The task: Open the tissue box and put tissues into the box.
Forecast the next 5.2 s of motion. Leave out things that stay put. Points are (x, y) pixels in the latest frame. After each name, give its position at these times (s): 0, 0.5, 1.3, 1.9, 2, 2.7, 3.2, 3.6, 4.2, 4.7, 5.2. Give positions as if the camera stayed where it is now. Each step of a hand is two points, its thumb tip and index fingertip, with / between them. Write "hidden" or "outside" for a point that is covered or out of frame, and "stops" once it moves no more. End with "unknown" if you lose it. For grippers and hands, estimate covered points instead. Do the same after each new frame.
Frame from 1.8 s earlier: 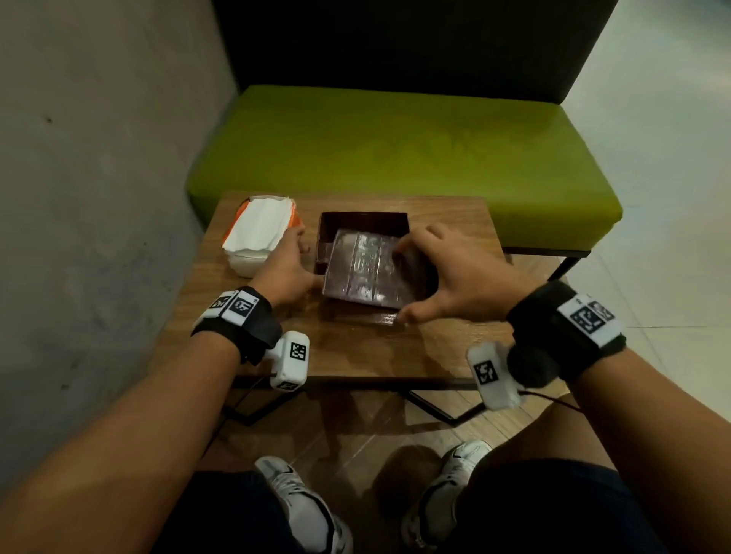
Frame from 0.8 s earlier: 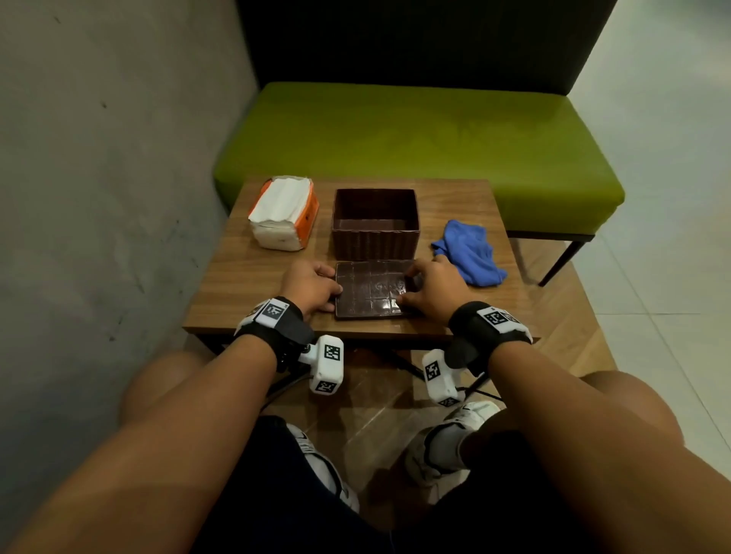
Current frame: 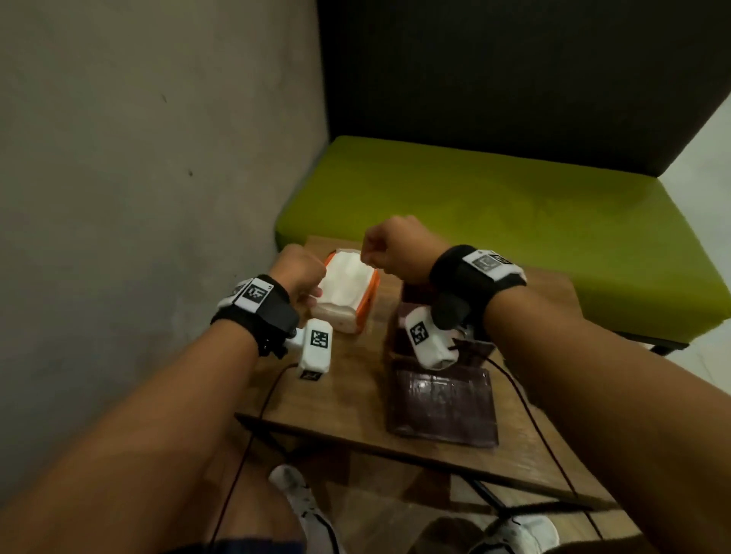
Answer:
stack of white tissues: (345, 281) (345, 281) (350, 292) (353, 291) (353, 291) (345, 297) (347, 294) (349, 294) (355, 286) (351, 247) (403, 272)
left hand: (315, 275)/(326, 277) (329, 280)/(323, 279) (339, 286)/(335, 276) (361, 285)/(341, 274) (356, 289)/(340, 278) (348, 293)/(341, 286) (360, 288)/(342, 270) (350, 295)/(340, 284) (366, 285)/(339, 302) (332, 246)/(335, 251) (384, 251)/(389, 259)
right hand: (373, 255)/(369, 260) (359, 274)/(348, 272) (340, 277)/(320, 266) (350, 269)/(335, 262) (349, 269)/(334, 264) (341, 285)/(321, 271) (344, 270)/(327, 264) (346, 273)/(331, 262) (357, 267)/(341, 256) (358, 239)/(360, 224) (412, 256)/(412, 246)

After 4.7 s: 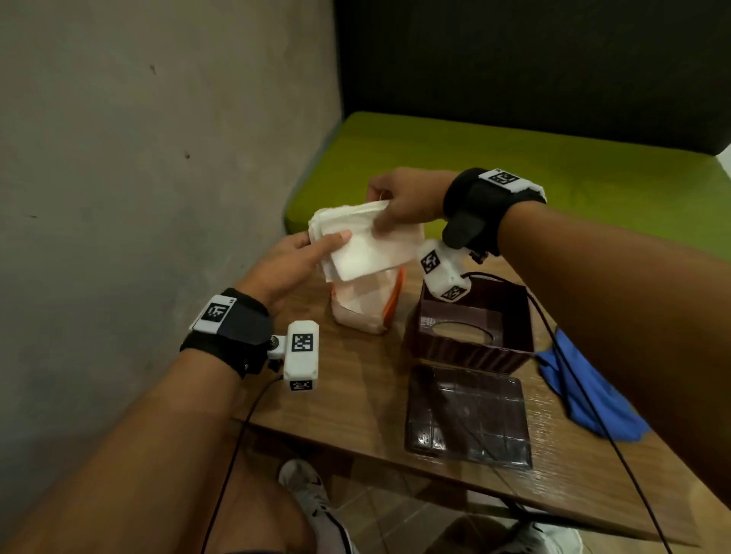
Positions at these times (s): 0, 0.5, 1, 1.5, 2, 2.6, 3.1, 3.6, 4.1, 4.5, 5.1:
stack of white tissues: (365, 241) (426, 272) (470, 334) (488, 333) (500, 310) (475, 335) (464, 340) (465, 362) (476, 357) stops
left hand: (344, 240)/(348, 244) (405, 248)/(411, 256) (457, 304)/(456, 312) (472, 291)/(469, 308) (422, 300)/(470, 340) (472, 314)/(474, 305) (464, 318)/(464, 308) (476, 335)/(477, 325) (443, 311)/(464, 317) (460, 334)/(472, 323) (452, 341)/(464, 327)
right hand: (374, 231)/(377, 213) (438, 254)/(438, 243) (518, 258)/(488, 281) (524, 313)/(508, 311) (546, 309)/(535, 297) (517, 336)/(527, 337) (497, 328)/(488, 304) (510, 317)/(465, 327) (517, 326)/(476, 328) (526, 333)/(485, 333) (526, 334)/(491, 327)

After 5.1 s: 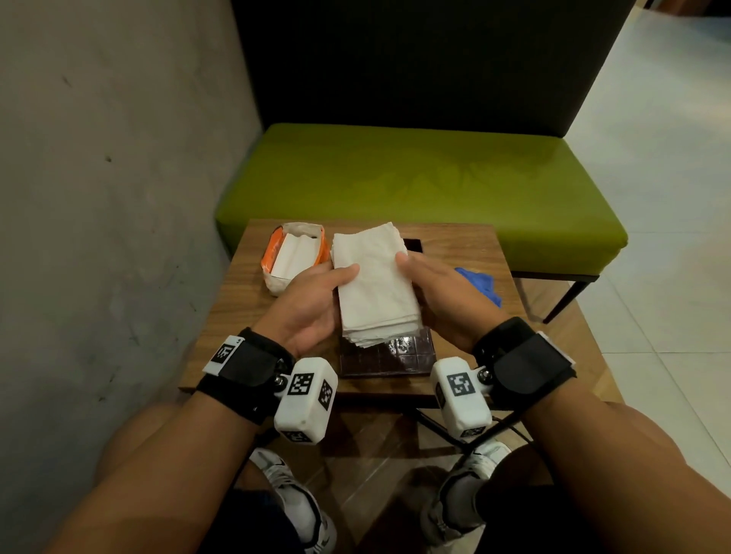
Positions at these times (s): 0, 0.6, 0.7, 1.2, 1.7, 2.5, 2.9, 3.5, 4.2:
stack of white tissues: (376, 283) (376, 303) (381, 290) (381, 268) (382, 270) (382, 274) (382, 274) (383, 268) (379, 284)
left hand: (356, 273)/(367, 265) (378, 274)/(378, 272) (373, 264)/(373, 271) (359, 235)/(377, 250) (346, 256)/(363, 261) (352, 252)/(354, 249) (352, 241)/(343, 244) (351, 259)/(334, 247) (351, 276)/(363, 279)
right hand: (401, 253)/(382, 258) (378, 259)/(377, 268) (386, 249)/(386, 254) (402, 220)/(400, 236) (424, 211)/(406, 230) (419, 227)/(407, 260) (426, 238)/(413, 268) (422, 237)/(408, 249) (401, 302)/(405, 262)

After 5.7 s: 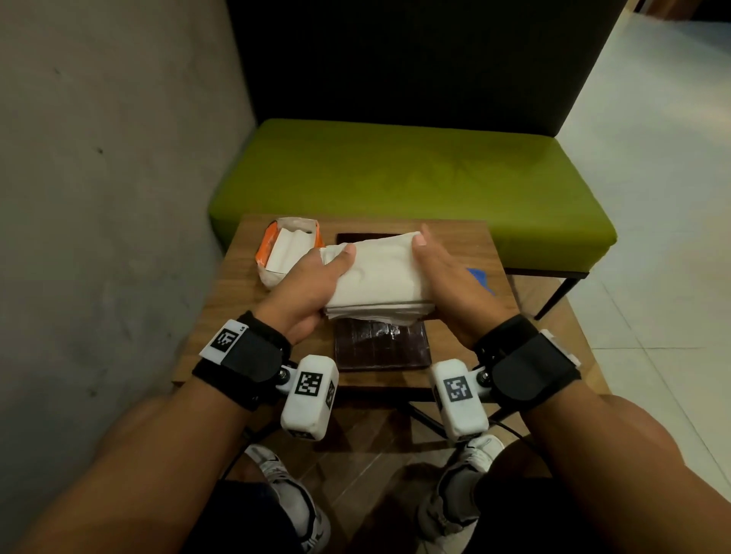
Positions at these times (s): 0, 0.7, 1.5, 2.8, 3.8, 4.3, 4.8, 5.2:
stack of white tissues: (378, 276) (388, 264) (384, 236) (378, 232) (380, 239) (377, 242) stops
left hand: (348, 245)/(351, 253) (348, 231)/(363, 250) (348, 251)/(336, 246) (355, 260)/(351, 251) (354, 273)/(356, 246) (353, 271)/(355, 247) (354, 273)/(357, 250) (348, 278)/(343, 269)
right hand: (417, 228)/(415, 227) (419, 251)/(414, 248) (433, 210)/(431, 227) (418, 256)/(413, 256) (405, 265)/(400, 250) (406, 270)/(402, 250) (406, 271)/(400, 255) (411, 270)/(408, 267)

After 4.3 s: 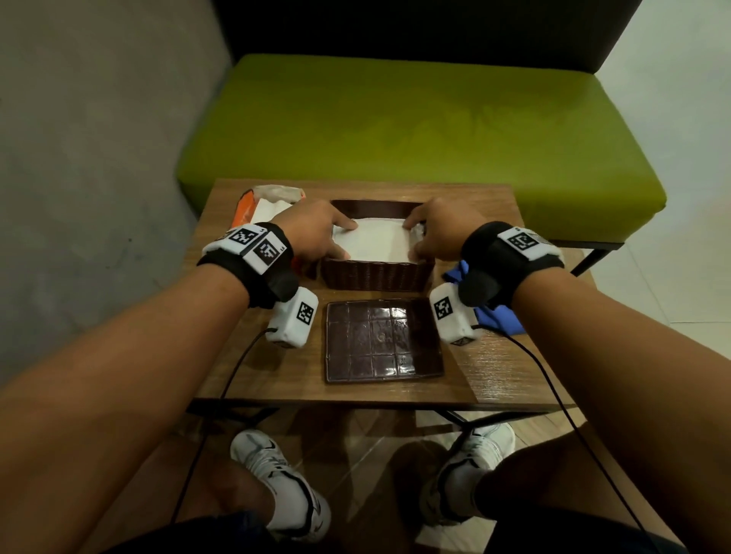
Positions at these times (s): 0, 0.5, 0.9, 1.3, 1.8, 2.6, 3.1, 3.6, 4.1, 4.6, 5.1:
stack of white tissues: (376, 240) (374, 242) (375, 245) (279, 227) stops
stack of white tissues: (270, 211) (270, 211) (270, 211) (270, 211) (270, 211) (267, 227) (261, 221) (243, 187) (269, 186) (353, 218) (358, 249)
left hand: (349, 254)/(351, 222) (349, 256)/(354, 225) (343, 263)/(337, 251) (340, 222)/(338, 212) (245, 217)/(250, 224) (278, 243)/(257, 229) (284, 247)/(252, 226) (253, 217)/(228, 199) (254, 171)/(265, 168) (303, 188)/(321, 197) (318, 203)/(336, 210)
right hand: (413, 253)/(409, 227) (413, 253)/(406, 232) (420, 253)/(416, 247) (421, 220)/(418, 205) (279, 205)/(267, 204) (276, 224)/(242, 201) (282, 220)/(267, 208) (277, 201)/(270, 182) (295, 143)/(293, 154) (398, 199)/(393, 188) (397, 264)/(408, 240)

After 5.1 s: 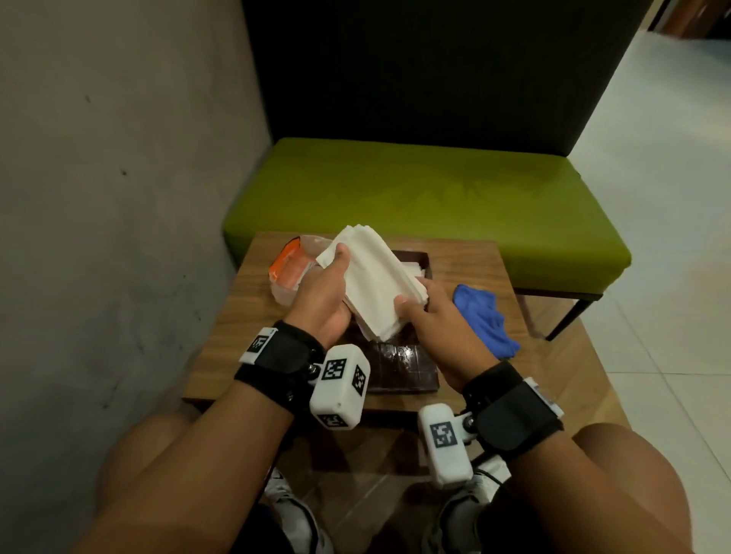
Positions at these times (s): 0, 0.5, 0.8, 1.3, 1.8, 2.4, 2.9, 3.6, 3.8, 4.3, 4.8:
stack of white tissues: (372, 281) (386, 297) (384, 301) (386, 299) (379, 281) (383, 289) (383, 288) (383, 281) (392, 264) (391, 259) (388, 270)
left hand: (345, 248)/(357, 254) (379, 253)/(391, 262) (378, 263)/(387, 274) (376, 262)/(381, 271) (358, 266)/(362, 267) (359, 251)/(357, 262) (357, 253)/(343, 256) (358, 277)/(342, 273) (359, 265)/(352, 258) (364, 264)/(358, 257) (359, 277)/(362, 269)
right hand: (401, 292)/(409, 277) (396, 256)/(385, 273) (403, 255)/(394, 276) (399, 276)/(405, 281) (390, 307)/(399, 284) (413, 254)/(403, 267) (413, 272)/(408, 271) (411, 268)/(422, 247) (431, 265)/(431, 248) (424, 254)/(431, 245) (427, 265)/(430, 248)

